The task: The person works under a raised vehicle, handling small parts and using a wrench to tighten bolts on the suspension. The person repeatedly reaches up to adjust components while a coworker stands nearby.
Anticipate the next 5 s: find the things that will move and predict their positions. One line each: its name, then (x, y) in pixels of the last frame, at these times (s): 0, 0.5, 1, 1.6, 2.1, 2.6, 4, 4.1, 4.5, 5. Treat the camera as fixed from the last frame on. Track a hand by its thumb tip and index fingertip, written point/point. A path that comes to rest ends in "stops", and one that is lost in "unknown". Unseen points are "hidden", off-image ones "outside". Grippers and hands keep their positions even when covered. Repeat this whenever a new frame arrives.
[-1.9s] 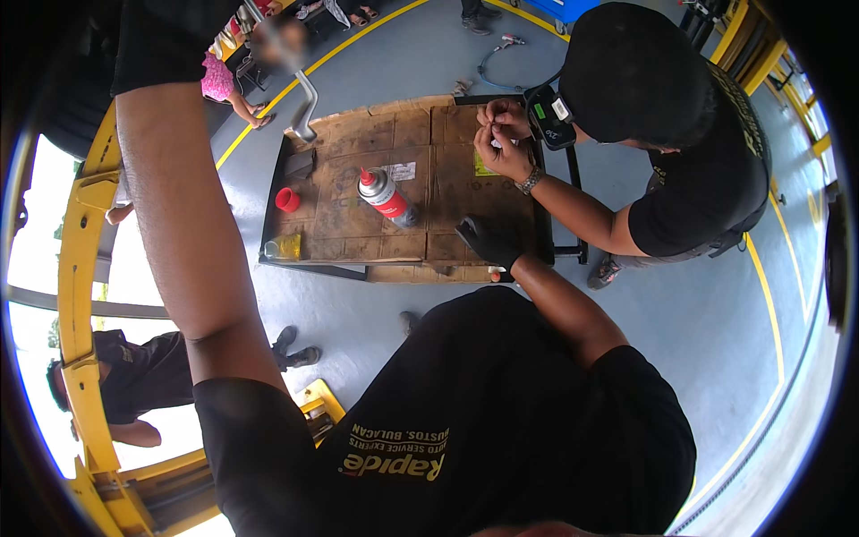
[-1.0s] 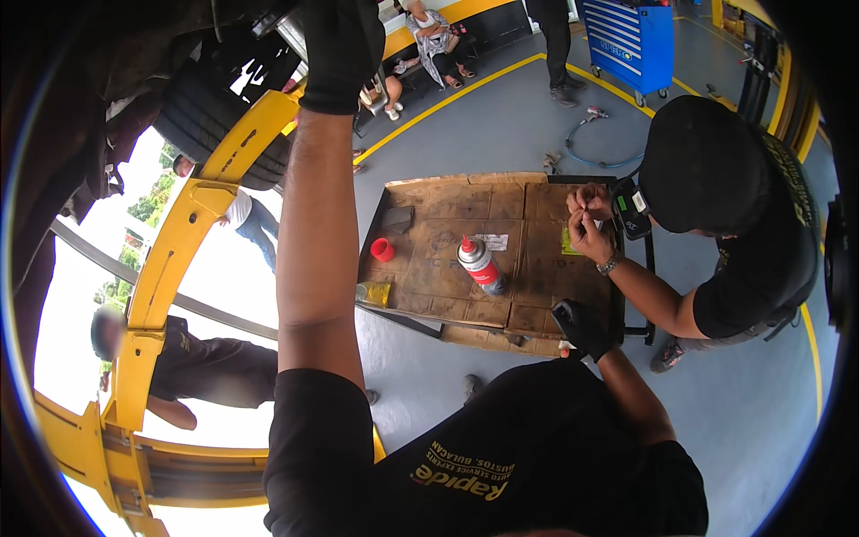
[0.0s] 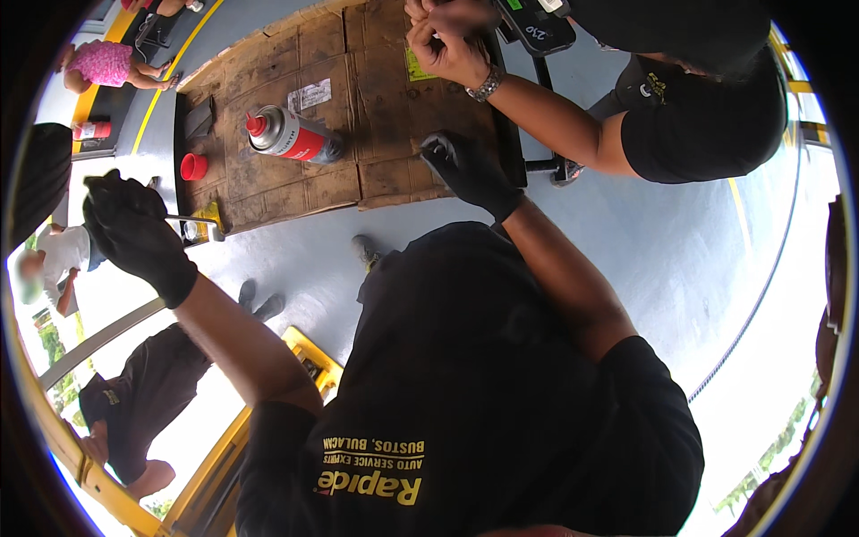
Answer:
silver offset box wrench: (169, 217) (270, 202) (291, 209) (298, 186) (298, 183) (298, 184) (311, 171) (311, 171) hidden hidden
copper washer: hidden hidden hidden hidden hidden hidden (491, 17) (487, 24) (426, 53) (373, 81)
left hand: (95, 201)/(108, 177) (227, 192)/(231, 188) (241, 180)/(241, 185) (251, 172)/(253, 179) (255, 168)/(257, 175) (256, 170)/(260, 177) (288, 155)/(270, 169) (268, 156)/(248, 168) (211, 151)/(143, 71) (266, 145)/(236, 51)
right hand: (427, 155)/(430, 148) (479, 57)/(479, 46) (437, 45)/(435, 36) (434, 41)/(434, 31) (426, 47)/(426, 39) (488, 45)/(477, 27) (568, 57)/outside (548, 66)/outside (476, 88)/outside (469, 84)/outside

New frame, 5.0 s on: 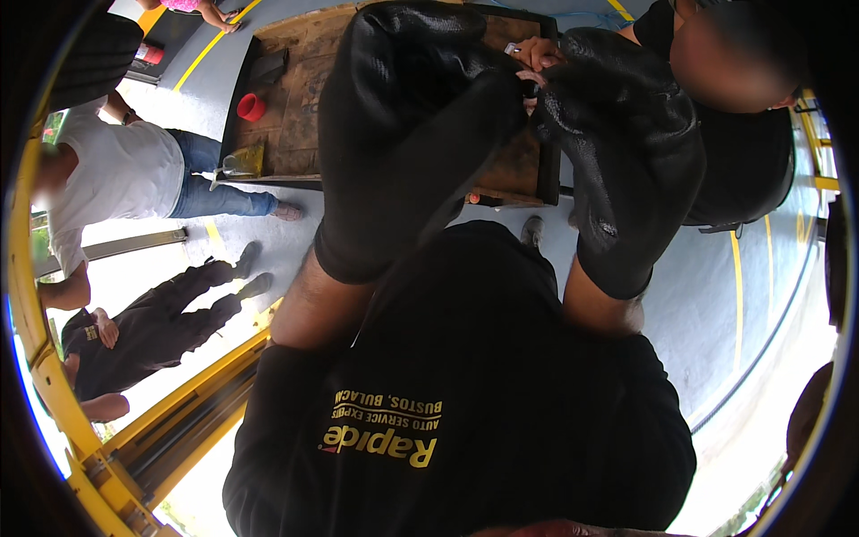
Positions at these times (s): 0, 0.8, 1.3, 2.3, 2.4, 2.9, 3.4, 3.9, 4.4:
copper washer: (532, 82) (494, 5) outside outside outside outside outside outside outside
left hand: (464, 85)/(465, 25) (370, 25)/outside (420, 15)/outside outside outside outside outside outside outside
right hand: (573, 104)/(582, 44) (469, 5)/outside outside outside outside outside (532, 3)/outside outside (548, 2)/outside

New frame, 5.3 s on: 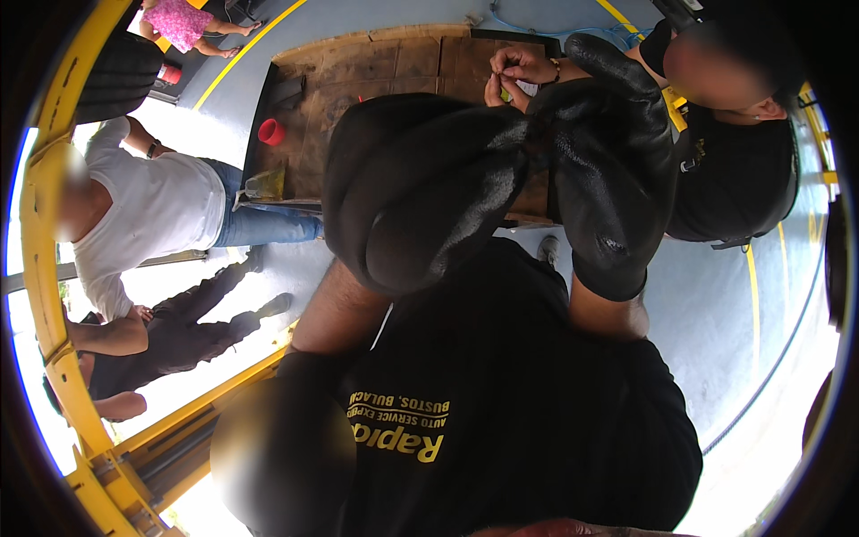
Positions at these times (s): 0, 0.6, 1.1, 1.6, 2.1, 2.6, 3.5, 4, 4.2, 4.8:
silver offset box wrench: hidden hidden hidden hidden hidden hidden (557, 208) (557, 208) (531, 194) (784, 366)
copper washer: (537, 145) (574, 161) (597, 178) (611, 188) (589, 173) (579, 164) (620, 158) hidden hidden hidden
left hand: (499, 167)/(502, 148) (553, 175)/(536, 143) (585, 201)/(556, 167) (588, 216)/(554, 152) (540, 181)/(517, 134) (538, 175)/(561, 154) (554, 121)/(551, 94) (436, 154)/(423, 157) (449, 143)/(430, 148) (380, 52)/(378, 48)
right hand: (565, 125)/(573, 44) (606, 152)/(608, 54) (625, 183)/(645, 73) (634, 188)/(645, 80) (620, 180)/(636, 76) (615, 165)/(611, 70) (622, 173)/(637, 128) (583, 183)/(586, 169) (588, 200)/(592, 181) (570, 198)/(573, 182)

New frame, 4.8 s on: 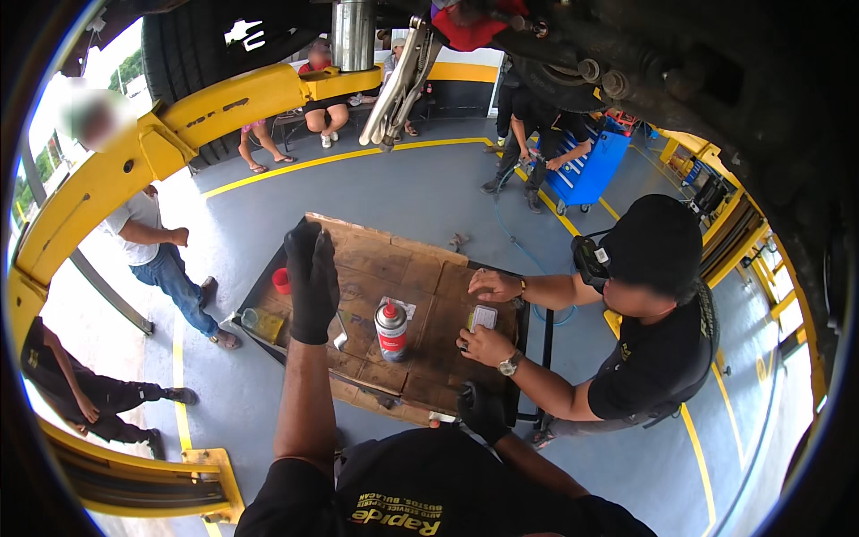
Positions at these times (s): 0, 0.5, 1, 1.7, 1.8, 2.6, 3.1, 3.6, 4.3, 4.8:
silver offset box wrench: (334, 309) (443, 211) (475, 183) (458, 199) (456, 201) hidden hidden (417, 183) (426, 163) (460, 190)
left hand: (323, 242)/(323, 239) (512, 42)/outside (535, 48)/(531, 11) (534, 30)/outside (537, 30)/outside (504, 32)/outside (499, 26)/outside (501, 42)/(509, 13) (494, 39)/(497, 9) (520, 41)/(516, 4)

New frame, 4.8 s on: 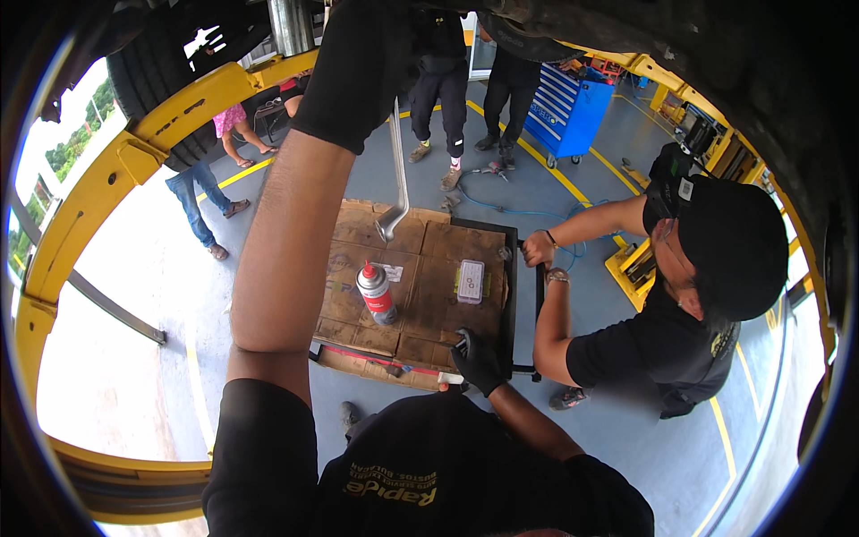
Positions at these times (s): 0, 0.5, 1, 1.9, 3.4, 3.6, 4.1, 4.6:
silver offset box wrench: (397, 145) (361, 129) (381, 144) (374, 120) (349, 119) (351, 121) (357, 125) (389, 141)
left hand: outside (369, 2)/outside outside outside (367, 13)/outside outside (382, 34)/outside (386, 12)/(386, 3)

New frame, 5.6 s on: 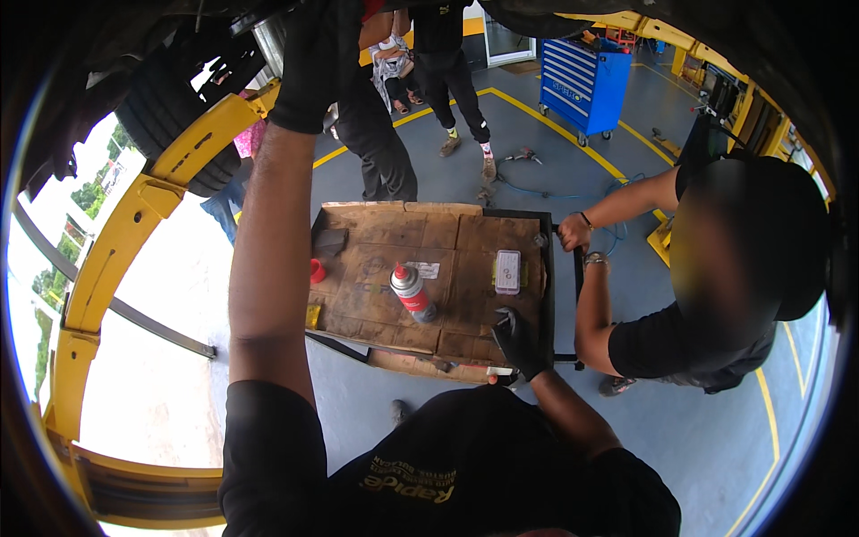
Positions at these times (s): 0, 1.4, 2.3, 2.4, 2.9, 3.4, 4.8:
silver offset box wrench: hidden (363, 180) (367, 165) (361, 133) (402, 142) hidden (387, 153)
left hand: (342, 20)/outside (347, 7)/(367, 15) (346, 30)/(352, 6) (340, 31)/(352, 8) (335, 37)/(345, 8) (346, 24)/outside (358, 53)/(363, 21)
right hand: (494, 329)/(499, 311) (329, 145)/(316, 131) (346, 149)/(331, 139) (341, 134)/(334, 127) (395, 163)/(353, 136) (366, 99)/(357, 87) (376, 179)/(349, 143)

